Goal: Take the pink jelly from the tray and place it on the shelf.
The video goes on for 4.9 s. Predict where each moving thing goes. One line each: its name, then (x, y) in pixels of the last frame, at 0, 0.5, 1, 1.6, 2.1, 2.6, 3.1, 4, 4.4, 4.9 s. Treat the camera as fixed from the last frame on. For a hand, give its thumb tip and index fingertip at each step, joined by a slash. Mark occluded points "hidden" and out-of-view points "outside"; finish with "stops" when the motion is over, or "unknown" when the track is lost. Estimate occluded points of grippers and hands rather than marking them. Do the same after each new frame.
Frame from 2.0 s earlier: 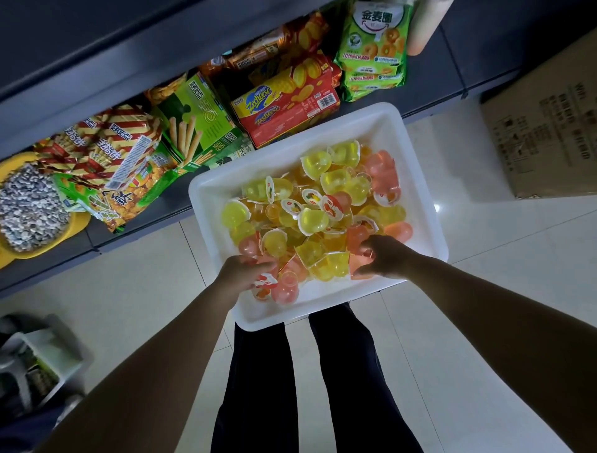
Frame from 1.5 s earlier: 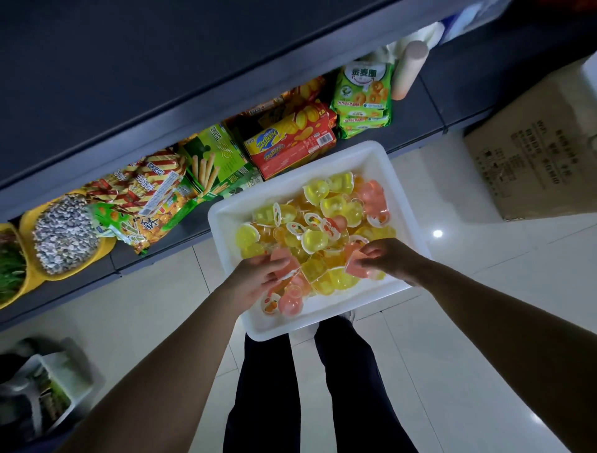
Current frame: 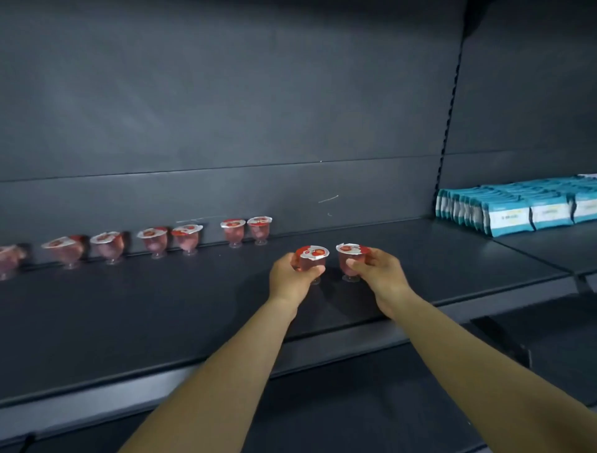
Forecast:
pink jelly cup: (312, 261) (297, 226) stops
pink jelly cup: (352, 261) (330, 226) (326, 221) stops
left hand: (322, 268)/(314, 258) (304, 232)/(297, 226) (302, 228)/(295, 227) (357, 296)/(334, 257) outside/(369, 450) outside outside outside outside outside
right hand: (348, 264)/(351, 252) (325, 230)/(330, 219) (324, 229)/(334, 221) (385, 294)/(385, 250) outside/(435, 434) outside outside outside outside outside

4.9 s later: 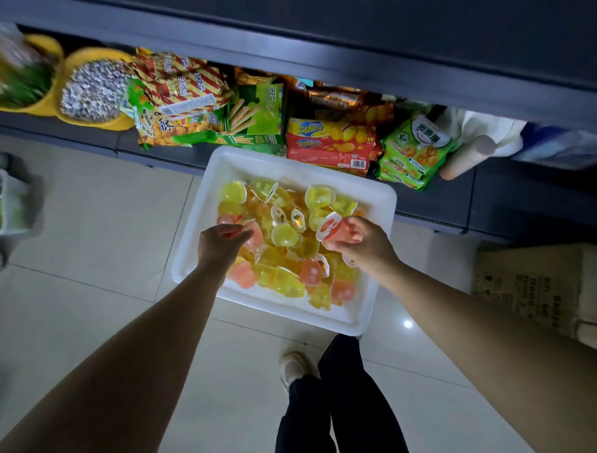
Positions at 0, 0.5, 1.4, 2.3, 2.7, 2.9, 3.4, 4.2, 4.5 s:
pink jelly cup: (250, 234) (330, 46) hidden hidden hidden hidden hidden hidden hidden
left hand: (253, 230)/(244, 227) (361, 34)/outside unknown
right hand: (325, 243)/(337, 220) (531, 48)/outside unknown

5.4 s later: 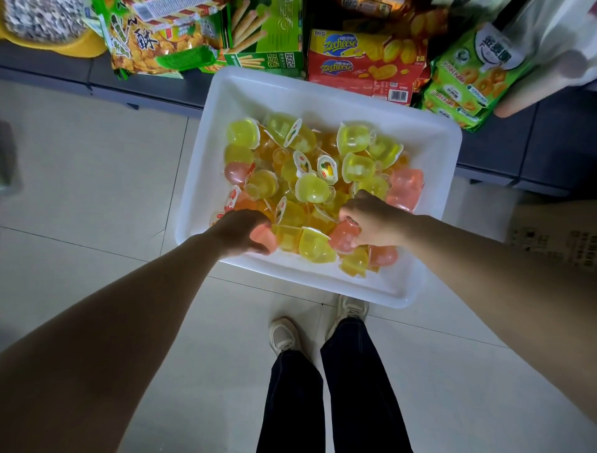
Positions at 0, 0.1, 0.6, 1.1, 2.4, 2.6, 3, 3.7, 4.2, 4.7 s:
pink jelly cup: (263, 237) (263, 237) (263, 231) (283, 189) hidden hidden hidden hidden hidden hidden
pink jelly cup: (344, 235) (344, 237) (351, 240) (442, 213) hidden hidden hidden hidden hidden hidden
left hand: (269, 252)/(270, 224) (269, 252)/(270, 224) (273, 248)/(270, 222) (295, 151)/(296, 183) unknown
right hand: (348, 243)/(341, 220) (348, 246)/(344, 224) (354, 247)/(345, 220) (442, 248)/(425, 214) unknown

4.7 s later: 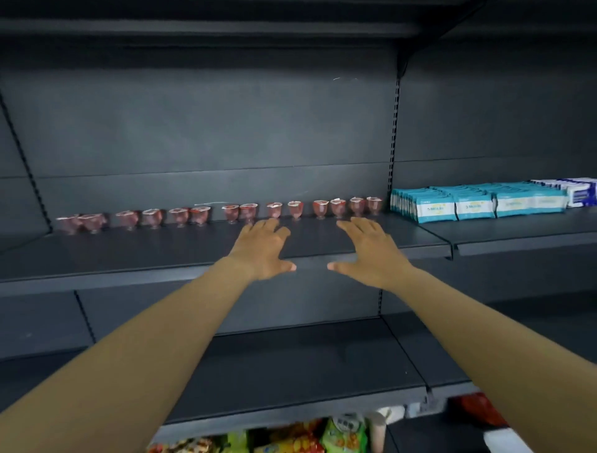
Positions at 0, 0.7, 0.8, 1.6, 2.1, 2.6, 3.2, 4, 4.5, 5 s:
pink jelly cup: hidden outside outside outside outside outside outside outside outside (39, 229)
pink jelly cup: outside outside outside outside outside outside outside outside (35, 234) (72, 228)
left hand: (296, 263)/(287, 226) outside outside outside outside outside outside outside (7, 242)/(7, 237) (48, 234)/(47, 228)
right hand: (327, 263)/(339, 218) outside outside outside outside outside outside outside (31, 236)/(36, 230) (68, 232)/(73, 225)

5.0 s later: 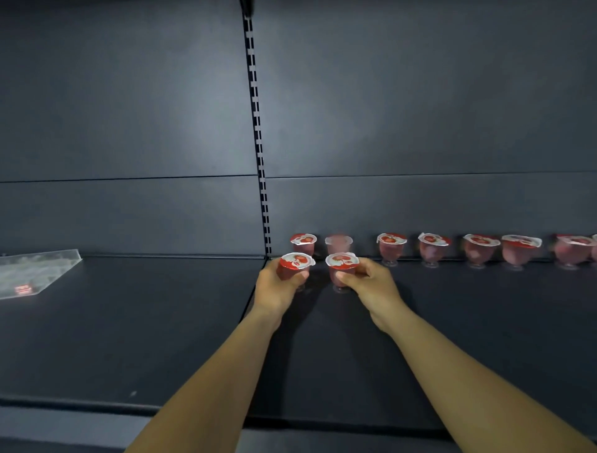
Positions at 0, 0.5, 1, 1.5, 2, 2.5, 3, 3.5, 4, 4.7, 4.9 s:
pink jelly cup: (296, 267) (310, 262) stops
left hand: (305, 274)/(297, 262) (319, 270)/(309, 258) (342, 294)/(328, 270) outside outside outside outside outside outside outside outside
right hand: (338, 275)/(339, 261) (346, 270)/(347, 257) (413, 288)/(419, 258) outside outside outside outside outside outside outside outside

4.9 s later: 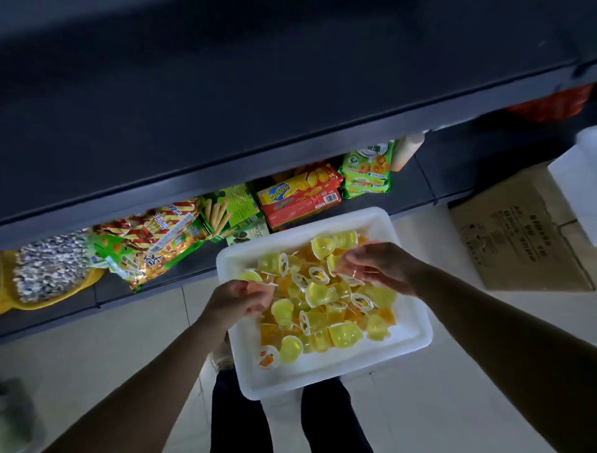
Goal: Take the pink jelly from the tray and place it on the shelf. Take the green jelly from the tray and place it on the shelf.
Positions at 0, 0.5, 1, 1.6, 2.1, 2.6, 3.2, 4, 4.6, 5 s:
pink jelly cup: (258, 296) outside hidden hidden hidden hidden hidden hidden hidden hidden
left hand: (269, 295)/(267, 289) outside unknown

